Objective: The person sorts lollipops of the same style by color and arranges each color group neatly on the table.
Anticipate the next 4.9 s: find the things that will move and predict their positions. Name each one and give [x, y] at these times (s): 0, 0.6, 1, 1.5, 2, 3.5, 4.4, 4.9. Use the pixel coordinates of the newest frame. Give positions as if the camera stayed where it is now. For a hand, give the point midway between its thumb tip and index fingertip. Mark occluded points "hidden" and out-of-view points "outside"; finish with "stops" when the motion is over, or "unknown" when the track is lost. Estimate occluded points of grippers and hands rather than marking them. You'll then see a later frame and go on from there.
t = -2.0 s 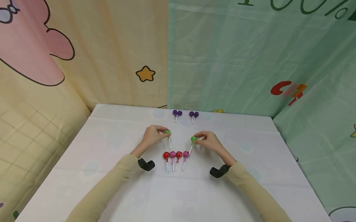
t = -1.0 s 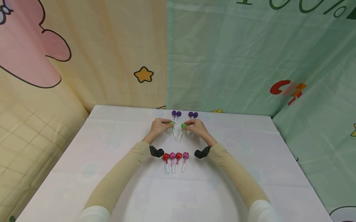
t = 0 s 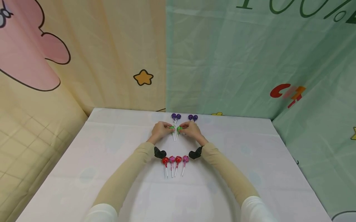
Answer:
left hand: [172, 129] [173, 128] [172, 127] [172, 128] [170, 128] [165, 146] [166, 156] [171, 157]
right hand: [178, 129] [178, 129] [178, 129] [178, 128] [179, 129] [187, 147] [179, 157] [181, 158]

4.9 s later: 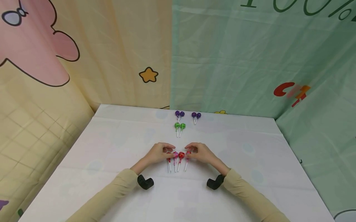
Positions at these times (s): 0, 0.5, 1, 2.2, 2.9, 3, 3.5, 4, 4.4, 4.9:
pink lollipop: [175, 157] [176, 157] [175, 153] [175, 141] stops
pink lollipop: [188, 157] [188, 157] [189, 153] [182, 140] stops
left hand: [174, 153] [176, 155] [174, 152] [174, 138] [175, 139] [175, 139] [175, 138] [172, 138] [168, 141] [167, 148]
right hand: [184, 153] [186, 156] [188, 152] [181, 138] [179, 139] [179, 139] [180, 139] [183, 139] [187, 143] [186, 151]

